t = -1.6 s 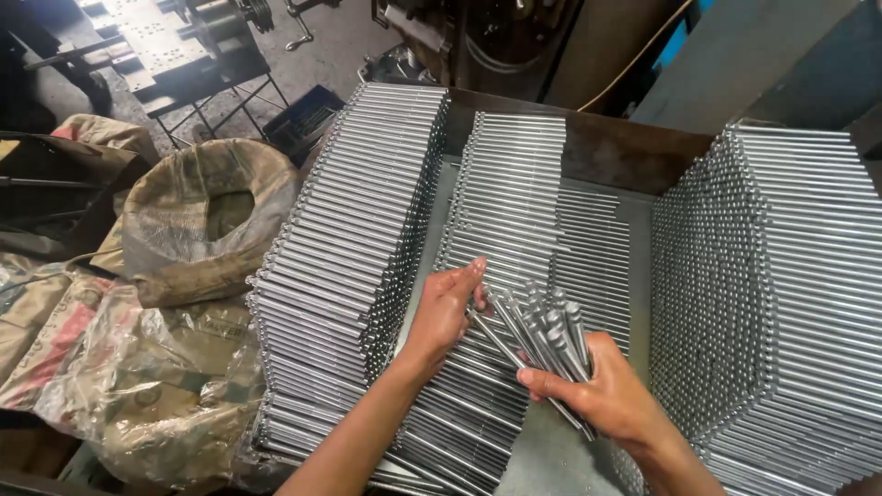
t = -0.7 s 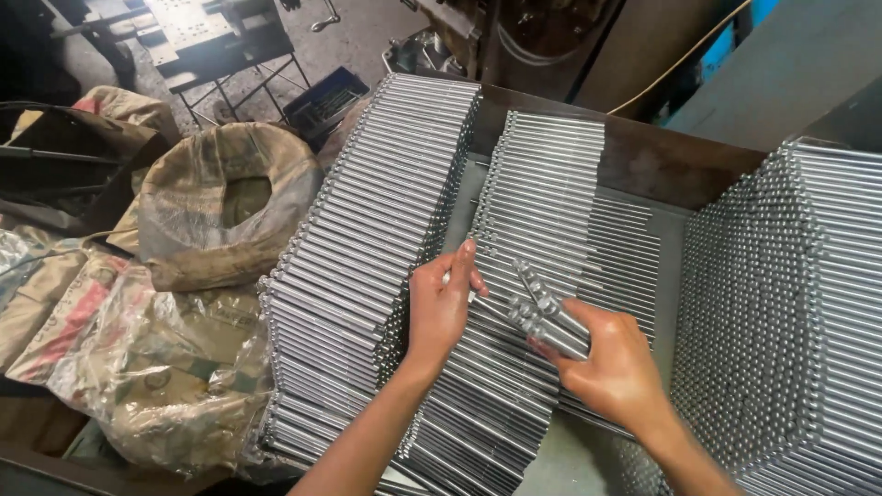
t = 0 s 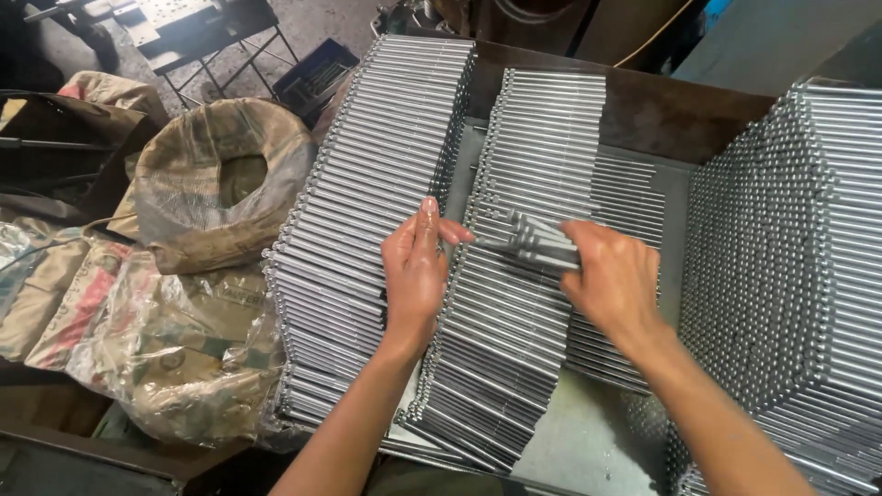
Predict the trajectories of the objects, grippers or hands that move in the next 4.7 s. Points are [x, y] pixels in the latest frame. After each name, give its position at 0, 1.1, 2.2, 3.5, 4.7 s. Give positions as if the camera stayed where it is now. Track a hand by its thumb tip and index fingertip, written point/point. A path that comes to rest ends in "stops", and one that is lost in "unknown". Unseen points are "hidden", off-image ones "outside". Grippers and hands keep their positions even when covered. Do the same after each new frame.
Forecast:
bunch of steel pins: [535, 245] [548, 279] [523, 256] [506, 304] [511, 287]
left hand: [423, 200]/[454, 244] [468, 203]/[481, 255] [440, 191]/[473, 231] [479, 230]/[494, 274] [431, 219]/[474, 256]
right hand: [576, 274]/[563, 235] [525, 320]/[536, 332] [570, 282]/[557, 257] [534, 337]/[529, 322] [557, 313]/[535, 280]

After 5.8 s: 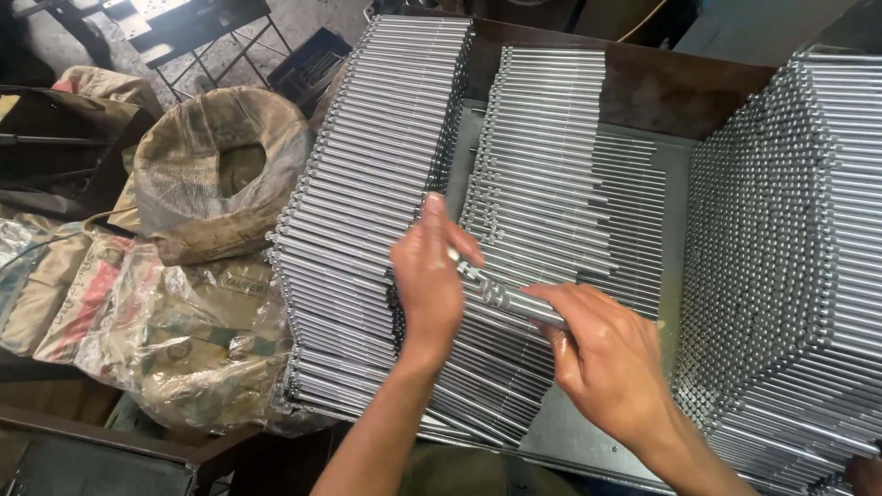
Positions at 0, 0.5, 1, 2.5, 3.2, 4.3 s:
small round steel ring gauge: hidden hidden hidden hidden [482, 141] [498, 61]
bunch of steel pins: [513, 302] [496, 304] [507, 279] hidden hidden hidden
left hand: [427, 200]/[477, 256] [446, 212]/[470, 260] [453, 223]/[478, 269] [461, 194]/[457, 219] [509, 140]/[486, 101] [523, 64]/[505, 39]
right hand: [562, 330]/[526, 293] [507, 323]/[486, 314] [532, 291]/[516, 271] [532, 279]/[535, 243] [525, 215]/[522, 167] [578, 70]/[616, 24]

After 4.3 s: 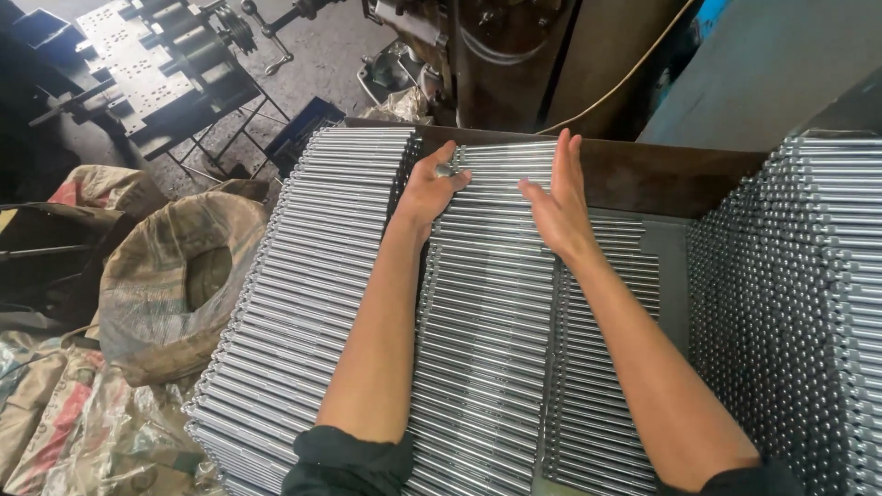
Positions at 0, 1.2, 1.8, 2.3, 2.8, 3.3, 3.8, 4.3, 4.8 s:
small round steel ring gauge: [444, 169] [430, 197] [437, 214] [441, 210] [439, 217] [434, 289] [426, 389] [413, 428] [397, 457]
bunch of steel pins: hidden hidden hidden hidden hidden [596, 334] [596, 330] [587, 319] [624, 311]
left hand: [469, 173]/[451, 144] [445, 197]/[426, 164] [462, 217]/[445, 188] [460, 215]/[440, 185] [461, 218]/[439, 190] [426, 309]/[437, 320] [426, 349]/[442, 375] [425, 399]/[430, 414] [411, 419]/[416, 443]
right hand: [524, 184]/[562, 130] [474, 268]/[478, 219] [505, 249]/[564, 190] [489, 251]/[550, 196] [496, 249]/[555, 188] [626, 327]/[659, 301] [551, 356]/[552, 306] [563, 348]/[575, 338] [607, 302]/[625, 268]

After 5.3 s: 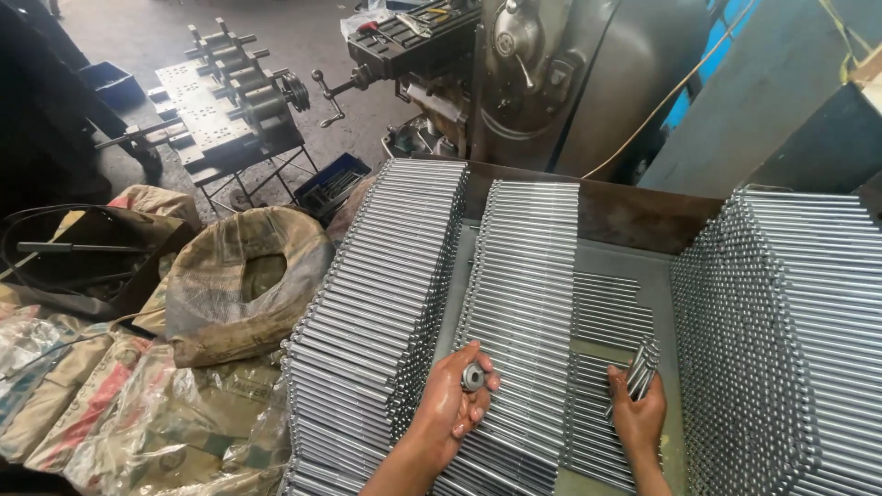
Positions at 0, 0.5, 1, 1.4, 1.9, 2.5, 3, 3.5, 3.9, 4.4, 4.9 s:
small round steel ring gauge: [473, 376] [477, 375] [464, 367] [459, 352] hidden hidden hidden hidden hidden hidden hidden
bunch of steel pins: [638, 376] [657, 381] [594, 346] [549, 329] [527, 354] [508, 338] [518, 346] [531, 354] [520, 365] [506, 401] [499, 400]
left hand: [475, 340]/[490, 369] [484, 339]/[494, 372] [466, 329]/[481, 359] [447, 309]/[480, 342] [468, 293]/[479, 330] [457, 282]/[474, 317] [467, 275]/[490, 301] [481, 287]/[489, 330] [447, 298]/[473, 337] [467, 312]/[483, 359] [471, 326]/[488, 371]
right hand: [613, 371]/[626, 367] [629, 375]/[639, 374] [563, 351]/[545, 332] [505, 346]/[504, 340] [525, 385]/[527, 391] [500, 365]/[511, 379] [557, 357]/[525, 326] [540, 385]/[535, 359] [555, 404]/[537, 363] [537, 430]/[516, 401] [533, 436]/[510, 402]

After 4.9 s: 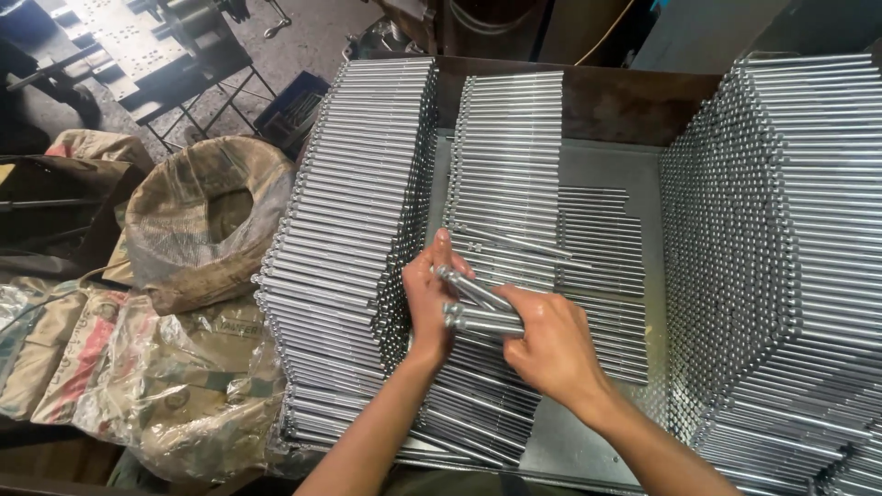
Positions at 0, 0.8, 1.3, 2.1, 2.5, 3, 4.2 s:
bunch of steel pins: [482, 306] [500, 285] [497, 298] [467, 298] [487, 293] [469, 302] hidden
left hand: [446, 232]/[469, 277] [440, 227]/[457, 276] [405, 224]/[440, 266] [432, 241]/[456, 283] [413, 246]/[445, 276] [427, 246]/[453, 290] [421, 242]/[440, 275]
right hand: [517, 335]/[493, 305] [488, 305]/[498, 329] [548, 311]/[521, 283] [485, 314]/[482, 310] [526, 316]/[511, 292] [489, 325]/[478, 315] [517, 313]/[507, 278]

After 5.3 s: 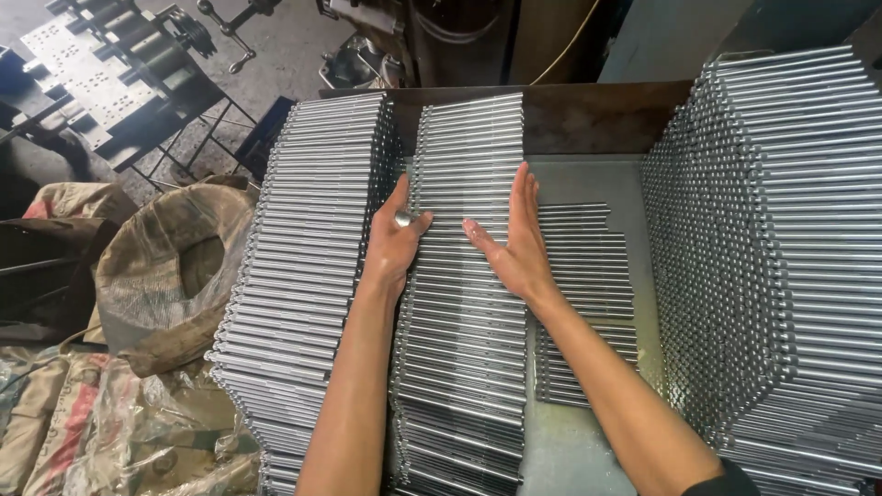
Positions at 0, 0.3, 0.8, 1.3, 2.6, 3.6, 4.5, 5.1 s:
small round steel ring gauge: [405, 219] [396, 220] [374, 287] [389, 326] [401, 369] hidden hidden hidden
bunch of steel pins: [576, 225] [576, 225] [566, 215] [564, 198] [489, 283] [472, 343] [484, 327] [480, 328]
left hand: [430, 214]/[404, 177] [421, 214]/[401, 179] [406, 270]/[401, 244] [355, 287]/[395, 308] [379, 322]/[413, 352] [401, 270]/[426, 317] [367, 250]/[415, 280] [376, 276]/[412, 306]
right hand: [461, 225]/[523, 166] [537, 196]/[556, 157] [553, 250]/[552, 206] [574, 244]/[590, 182] [454, 289]/[458, 283] [472, 387]/[472, 387] [500, 362]/[487, 347] [533, 358]/[499, 315]

